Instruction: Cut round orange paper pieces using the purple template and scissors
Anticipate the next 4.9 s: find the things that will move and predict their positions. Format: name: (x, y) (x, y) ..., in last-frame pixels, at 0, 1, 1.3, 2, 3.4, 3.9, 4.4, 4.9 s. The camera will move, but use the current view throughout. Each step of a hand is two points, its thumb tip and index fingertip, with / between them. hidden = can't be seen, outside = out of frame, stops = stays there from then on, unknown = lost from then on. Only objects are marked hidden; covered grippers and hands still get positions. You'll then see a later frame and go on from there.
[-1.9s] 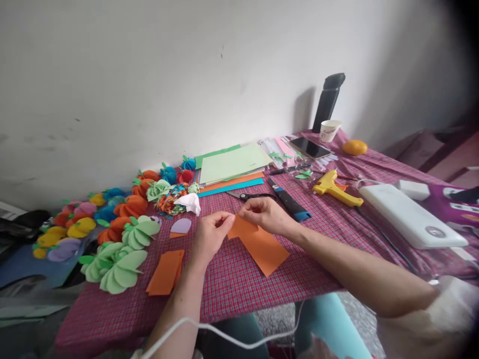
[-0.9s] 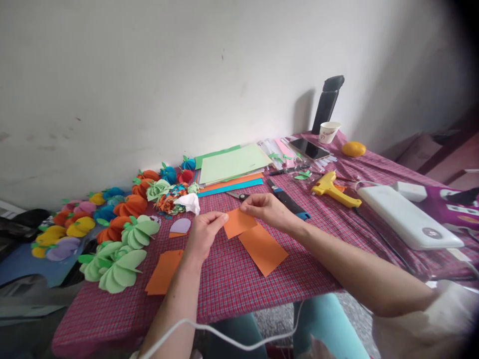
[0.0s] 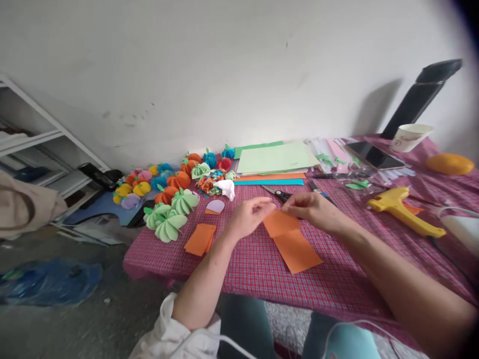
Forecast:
folded orange paper piece: (281, 223) (281, 228) (282, 229) (282, 231) (275, 228) (271, 217) (293, 252) (292, 244)
left hand: (270, 206)/(272, 205) (275, 220)/(278, 229) (266, 211)/(274, 215) (277, 222)/(276, 230) (263, 221)/(261, 227) (255, 216)/(255, 221) (276, 236)/(272, 248) (273, 242)/(275, 255)

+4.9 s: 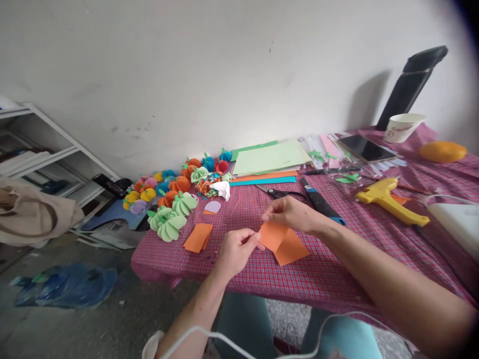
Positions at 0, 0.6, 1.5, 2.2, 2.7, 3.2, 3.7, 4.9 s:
folded orange paper piece: (272, 235) (269, 246) (259, 243) (200, 233) stops
orange paper sheet: (291, 248) (291, 248) (291, 248) (291, 248) (291, 248) (283, 242) (275, 230) (267, 211)
left hand: (258, 235)/(262, 247) (259, 236)/(253, 251) (248, 239)/(251, 253) (192, 231)/(192, 228) (208, 239)/(197, 219) unknown
right hand: (262, 220)/(267, 225) (257, 231)/(259, 235) (257, 233)/(262, 238) (264, 222)/(268, 229) (271, 214)/(269, 215) (277, 228)/(274, 221) (270, 217)/(271, 215) (276, 203)/(263, 201)

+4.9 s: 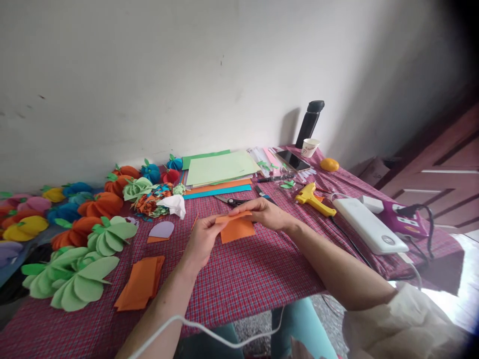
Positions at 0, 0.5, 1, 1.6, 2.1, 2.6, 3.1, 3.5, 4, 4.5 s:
orange paper sheet: (237, 226) (237, 225) (236, 230) (230, 225) (227, 221) (224, 229) (230, 234) (235, 227) (234, 231) (236, 235)
left hand: (228, 221)/(232, 214) (224, 220)/(232, 217) (230, 218)/(232, 224) (226, 217)/(226, 217) (229, 218)/(231, 218) (228, 218)/(228, 219) (231, 220)/(231, 224) (225, 217)/(231, 219) (228, 219)/(230, 224) (230, 222)/(232, 229)
right hand: (243, 216)/(230, 216) (247, 215)/(241, 220) (249, 221)/(239, 229) (241, 215)/(235, 214) (235, 220)/(241, 227) (232, 226)/(241, 233) (231, 218)/(236, 224) (238, 211)/(244, 217) (236, 214)/(241, 221) (237, 219)/(240, 223)

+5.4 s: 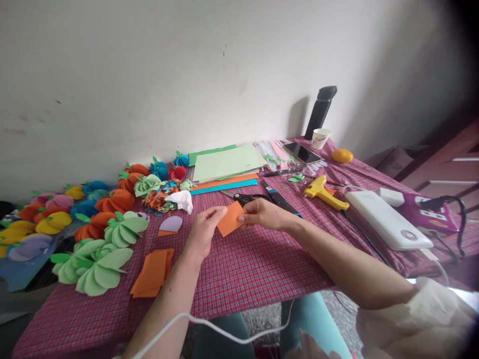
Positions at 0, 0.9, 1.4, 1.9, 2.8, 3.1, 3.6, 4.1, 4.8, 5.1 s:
orange paper sheet: (231, 218) (238, 231) (241, 222) (241, 231) (241, 224) (241, 233) (251, 210) (245, 230) (240, 224) (241, 230)
left hand: (227, 210)/(230, 211) (235, 217)/(238, 223) (224, 209)/(229, 209) (236, 219)/(239, 226) (231, 215)/(235, 220) (236, 218)/(238, 225) (219, 209)/(221, 215) (237, 220)/(238, 230) (232, 216)/(234, 224) (236, 218)/(239, 225)
right hand: (238, 220)/(241, 225) (240, 214)/(242, 218) (246, 208)/(248, 212) (240, 216)/(241, 220) (240, 208)/(243, 214) (240, 216)/(242, 221) (251, 197)/(255, 202) (240, 215)/(240, 219) (241, 208)/(242, 213) (240, 214)/(243, 219)

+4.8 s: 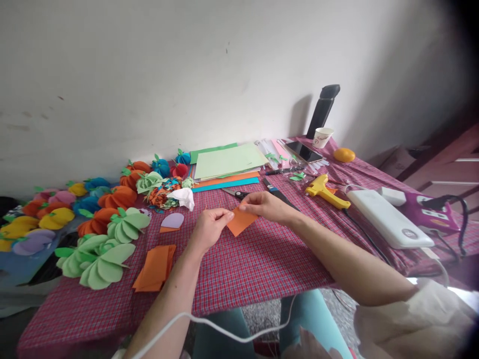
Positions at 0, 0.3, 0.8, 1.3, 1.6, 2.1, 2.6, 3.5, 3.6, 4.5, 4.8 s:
orange paper sheet: (241, 221) (242, 227) (242, 227) (249, 225) (252, 222) (239, 224) (162, 253) (162, 260) (161, 259) (177, 257) (203, 241)
stack of orange paper pieces: (155, 269) (155, 269) (155, 269) (155, 269) (155, 269) (155, 269) (155, 269) (155, 269) (155, 269) (174, 262) (204, 247)
left hand: (233, 213)/(236, 222) (238, 216)/(240, 222) (236, 217)/(237, 227) (238, 220)/(239, 227) (233, 215)/(235, 221) (232, 222)/(231, 233) (156, 258)/(158, 261) (165, 267)/(149, 271) (165, 266)/(150, 267) (173, 264)/(176, 259) (195, 258)/(203, 235)
right hand: (243, 205)/(244, 211) (242, 211)/(244, 216) (243, 207)/(245, 212) (247, 210)/(250, 215) (249, 207)/(253, 211) (241, 218)/(245, 221) (237, 238)/(240, 240) (240, 241)/(243, 246) (240, 241)/(243, 246) (241, 242)/(241, 247) (239, 241)/(235, 242)

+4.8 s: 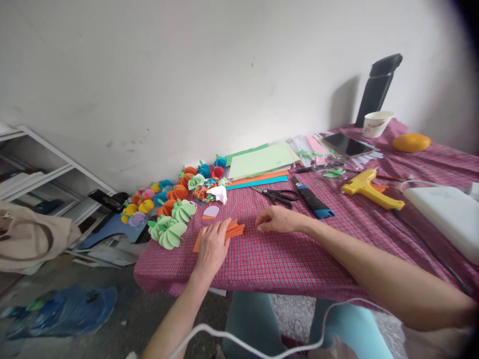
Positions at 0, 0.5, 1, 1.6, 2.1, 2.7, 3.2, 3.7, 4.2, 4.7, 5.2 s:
orange paper sheet: (231, 226) (231, 229) (225, 236) (220, 229) (227, 225) (227, 227) (228, 233) (235, 240) (239, 224) (236, 224) (240, 215)
stack of orange paper pieces: (233, 232) (234, 241) (234, 246) (234, 246) (234, 246) (234, 246) (234, 246) (234, 246) (234, 246) (234, 246) (234, 241)
left hand: (225, 238)/(231, 221) (234, 250)/(229, 222) (221, 250)/(213, 228) (217, 241)/(219, 234) (224, 238)/(211, 218) (219, 238)/(216, 234) (224, 237)/(224, 225) (232, 231)/(237, 230) (220, 218)/(224, 219) (213, 234)/(216, 220) (223, 248)/(220, 232)
right hand: (260, 230)/(258, 231) (250, 227)/(245, 220) (241, 237)/(233, 225) (237, 235)/(232, 215) (240, 227)/(235, 220) (238, 226)/(237, 226) (239, 225)/(239, 227) (237, 229)/(238, 234) (243, 210)/(247, 216) (242, 213)/(245, 217) (246, 209)/(250, 210)

